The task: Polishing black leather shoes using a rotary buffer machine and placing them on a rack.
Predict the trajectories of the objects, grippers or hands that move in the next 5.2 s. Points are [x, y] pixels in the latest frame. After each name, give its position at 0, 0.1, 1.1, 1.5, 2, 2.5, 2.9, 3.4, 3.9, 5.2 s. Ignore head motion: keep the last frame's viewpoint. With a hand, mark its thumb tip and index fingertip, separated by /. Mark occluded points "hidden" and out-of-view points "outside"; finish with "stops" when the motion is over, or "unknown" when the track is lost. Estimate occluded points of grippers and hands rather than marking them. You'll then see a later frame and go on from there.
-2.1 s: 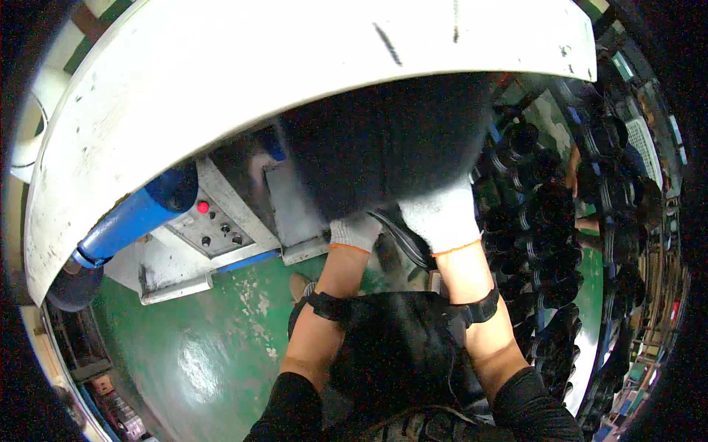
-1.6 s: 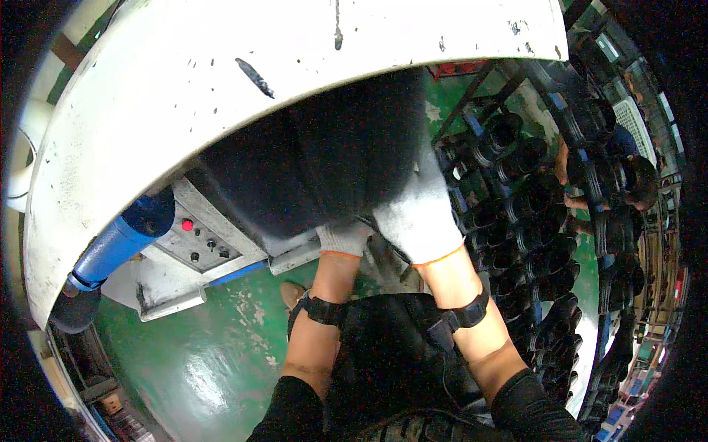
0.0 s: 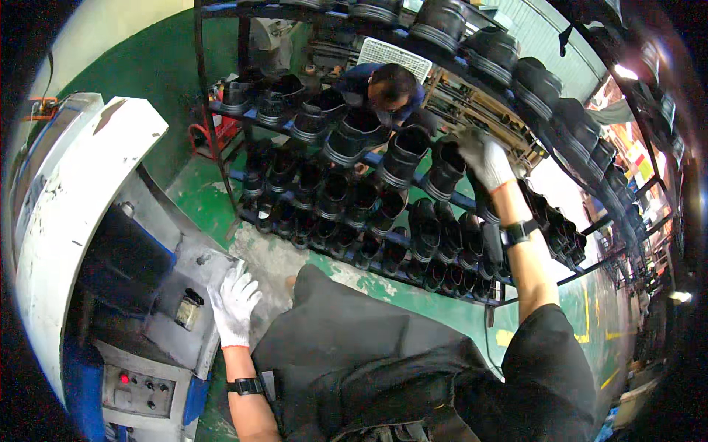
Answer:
black leather shoe: [482, 193] [482, 193] [202, 324] [182, 328] [164, 322] [164, 317] [181, 331] [179, 324] [178, 316] [216, 280]
left hand: [212, 284]/[236, 268] [203, 287]/[225, 274] [173, 315]/[186, 287] [148, 320]/[166, 290] [130, 312]/[140, 295] [135, 315]/[149, 298] [133, 311]/[150, 296] [156, 300]/[161, 285] [162, 306]/[160, 294] [194, 268]/[187, 261]
right hand: [482, 133]/[474, 133] [479, 146]/[482, 147] [221, 302]/[213, 312] [185, 273]/[175, 283] [172, 279]/[166, 272] [185, 288]/[172, 276] [187, 286]/[172, 277] [180, 274]/[165, 261] [205, 274]/[199, 269] [186, 242]/[182, 237]

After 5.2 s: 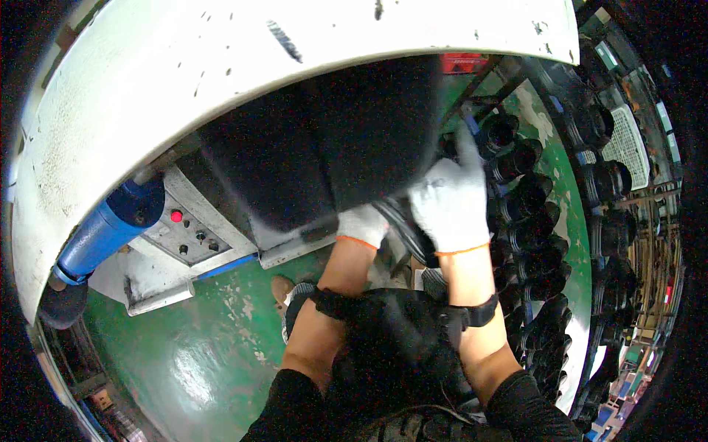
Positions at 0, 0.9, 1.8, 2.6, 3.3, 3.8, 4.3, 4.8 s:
black leather shoe: [407, 230] [423, 271] [620, 365] stops
black leather shoe: hidden hidden [608, 375] [487, 354] [338, 255] [319, 233] [323, 218] [331, 260]
left hand: [378, 179]/[372, 161] [358, 216]/[403, 202] [452, 287]/[471, 278] [445, 288]/[467, 268] [285, 191]/[313, 175] [253, 170]/[276, 154] [268, 177]/[301, 165] [271, 175]/[309, 171]
right hand: [419, 166]/[417, 154] [424, 305]/[434, 265] [611, 372]/[616, 371] [476, 429]/[488, 415] [357, 214]/[345, 195] [339, 179]/[333, 157] [360, 199]/[355, 172] [368, 202]/[352, 173]

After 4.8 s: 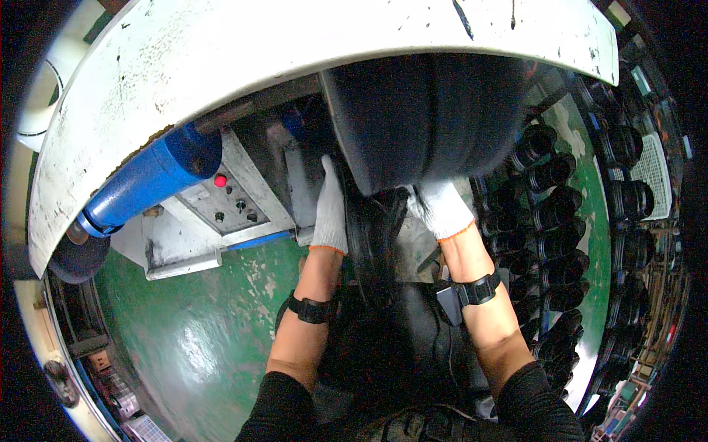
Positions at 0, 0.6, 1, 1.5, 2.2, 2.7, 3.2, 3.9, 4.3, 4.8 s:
black leather shoe: [374, 241] [396, 204] [367, 193] [332, 175] [461, 211] [403, 197] [425, 222] [617, 346] [610, 404] [606, 398]
left hand: [328, 153]/[361, 154] [362, 161]/[393, 144] [350, 157]/[356, 138] [274, 157]/[303, 131] [422, 163]/[423, 144] [358, 159]/[378, 143] [376, 175]/[418, 165] [494, 246]/[523, 249] [533, 280]/[541, 282] [513, 280]/[523, 281]
right hand: [413, 190]/[402, 161] [451, 177]/[443, 155] [429, 170]/[425, 155] [373, 179]/[370, 152] [473, 162]/[467, 150] [420, 168]/[422, 137] [431, 230]/[421, 197] [605, 379]/[609, 359] [621, 407]/[629, 396] [581, 413]/[580, 410]

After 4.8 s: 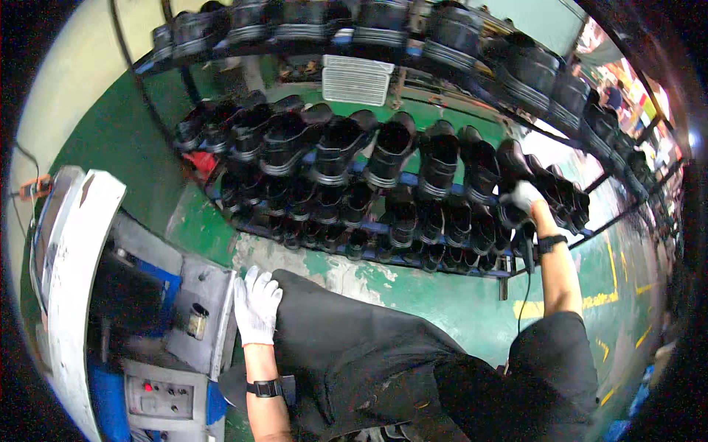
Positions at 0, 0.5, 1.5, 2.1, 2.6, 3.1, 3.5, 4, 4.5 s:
black leather shoe: [513, 177] [330, 297] [192, 324] [176, 325] [193, 331] [203, 337] [189, 326] [187, 317] [163, 337]
left hand: [238, 279]/[255, 267] [233, 288]/[248, 274] [152, 324]/[160, 308] [147, 327]/[153, 307] [147, 327]/[163, 314] [158, 327]/[168, 317] [162, 311]/[170, 295] [169, 313]/[169, 297] [144, 349]/[141, 329]
right hand: [512, 192]/[510, 193] [345, 285]/[338, 289] [180, 299]/[177, 297] [180, 295]/[173, 289] [183, 300]/[173, 293] [187, 293]/[174, 284] [195, 277]/[184, 270] [201, 280]/[192, 276] [173, 317]/[157, 307]

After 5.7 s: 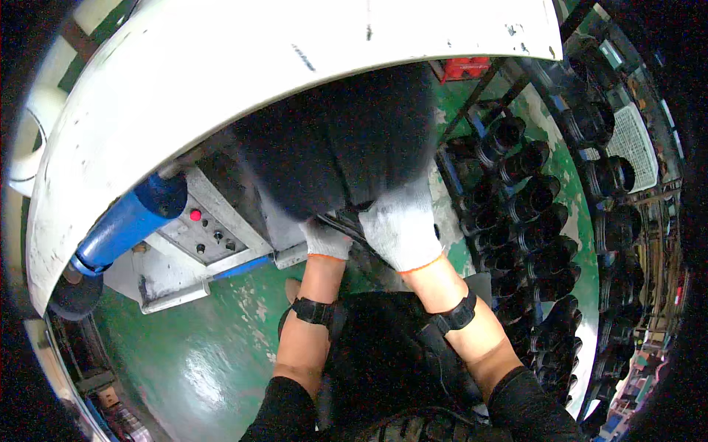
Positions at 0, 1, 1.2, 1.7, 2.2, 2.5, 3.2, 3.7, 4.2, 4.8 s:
black leather shoe: [352, 224] [626, 349] hidden [610, 405] [609, 402] [609, 402] hidden hidden hidden hidden
black leather shoe: hidden [612, 421] [612, 421] [612, 421] hidden hidden [405, 299] [356, 250] [338, 233] [344, 232]
left hand: [298, 192]/[321, 169] [478, 262]/[504, 255] [496, 268]/[514, 270] [502, 267]/[513, 263] [483, 268]/[498, 269] [470, 259]/[486, 257] [372, 227]/[408, 213] [299, 188]/[333, 173] [269, 174]/[290, 161] [284, 185]/[312, 174]
right hand: [373, 195]/[371, 179] [607, 350]/[601, 343] unknown

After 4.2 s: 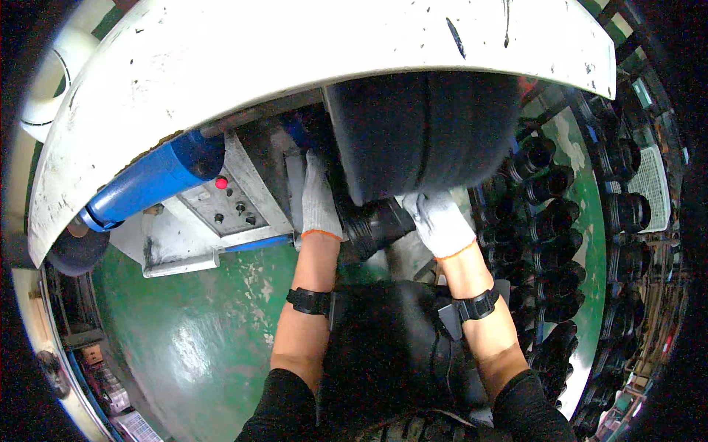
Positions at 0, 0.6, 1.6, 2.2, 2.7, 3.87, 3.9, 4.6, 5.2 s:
black leather shoe: [371, 223] [377, 223] [401, 218] [357, 197] [319, 176] [398, 212] [392, 213] [420, 255] hidden
left hand: [312, 152]/[334, 142] [326, 166]/[354, 160] [366, 178]/[395, 168] [328, 164]/[349, 146] [276, 164]/[300, 140] [365, 170]/[384, 154] [359, 172]/[379, 157] [378, 191]/[445, 187] [490, 253]/[521, 257]
right hand: [397, 176]/[392, 165] [412, 203]/[403, 193] [459, 182]/[450, 174] [422, 192]/[418, 170] [360, 198]/[352, 162] [417, 179]/[420, 168] [411, 183]/[414, 174] [461, 249]/[433, 219] [621, 368]/[621, 356]

